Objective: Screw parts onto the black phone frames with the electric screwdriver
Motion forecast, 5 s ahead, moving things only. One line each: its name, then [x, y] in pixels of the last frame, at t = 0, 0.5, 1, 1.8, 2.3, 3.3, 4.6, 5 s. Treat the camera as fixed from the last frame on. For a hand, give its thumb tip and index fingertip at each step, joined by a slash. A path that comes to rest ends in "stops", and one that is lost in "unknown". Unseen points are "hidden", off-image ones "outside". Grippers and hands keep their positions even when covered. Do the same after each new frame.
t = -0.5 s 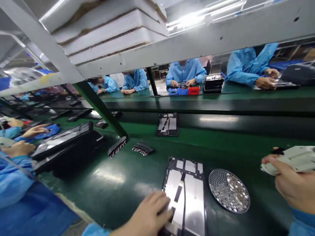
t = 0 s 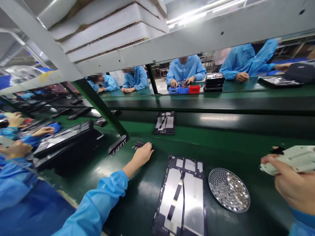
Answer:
white electric screwdriver: hidden [301, 158] [297, 159] [291, 159] [295, 156] [227, 165] [204, 158] [204, 159]
black phone frame with silver panels: [180, 198] [180, 198] [181, 202] [180, 203] [182, 204] [185, 227] [188, 230] [188, 230]
small black part with wires: hidden [169, 152] [199, 160] [200, 167] [200, 170] hidden hidden hidden
left hand: [154, 152]/[153, 147] [168, 153]/[168, 154] [199, 163]/[201, 163] [203, 167]/[204, 166] [199, 179]/[202, 164] [201, 198]/[201, 179] stops

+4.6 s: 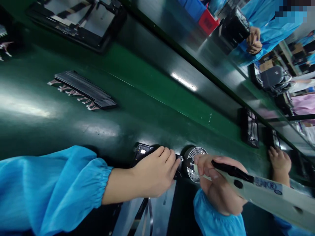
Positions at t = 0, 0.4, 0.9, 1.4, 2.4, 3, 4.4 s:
white electric screwdriver: [256, 189] [249, 187] [264, 191] [264, 176] [263, 177] [256, 221] [269, 212]
right hand: [213, 168]/[220, 162] [207, 166]/[214, 164] [228, 175]/[236, 165] [230, 162]/[237, 155] [230, 163]/[237, 154] [206, 189]/[214, 183] [223, 187]/[234, 177]

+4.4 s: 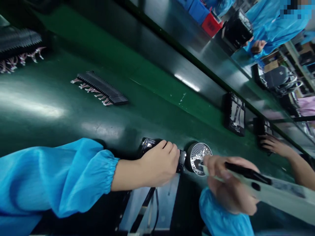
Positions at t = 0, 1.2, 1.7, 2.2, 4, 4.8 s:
white electric screwdriver: [263, 189] outside [285, 166] [268, 146] [263, 147] [273, 151]
black phone frame with silver panels: [154, 187] hidden hidden hidden [162, 44] [162, 44]
left hand: [177, 171]/[177, 151] [205, 195]/[202, 194] unknown
right hand: [224, 172]/[233, 162] outside/[300, 219] [279, 158]/[272, 149] [262, 143]/[254, 140] [257, 142]/[249, 146] [264, 144]/[260, 141]

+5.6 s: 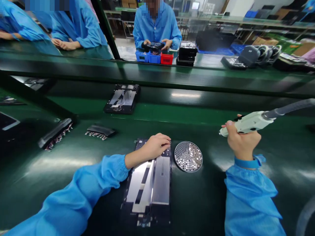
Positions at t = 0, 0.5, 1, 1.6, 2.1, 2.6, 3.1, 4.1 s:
white electric screwdriver: [250, 125] [250, 128] [214, 138] [209, 137] [194, 142] [180, 140] [180, 142] [187, 142]
black phone frame with silver panels: [149, 185] [146, 182] [146, 180] [147, 183] [149, 186] [151, 191] [151, 191] [150, 189]
left hand: [169, 145]/[171, 147] [166, 162]/[170, 148] [166, 166]/[169, 150] [169, 171]/[170, 156] stops

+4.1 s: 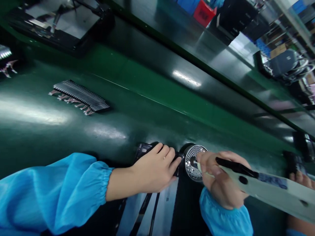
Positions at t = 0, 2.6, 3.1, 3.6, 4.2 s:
white electric screwdriver: [256, 185] hidden hidden hidden [287, 186]

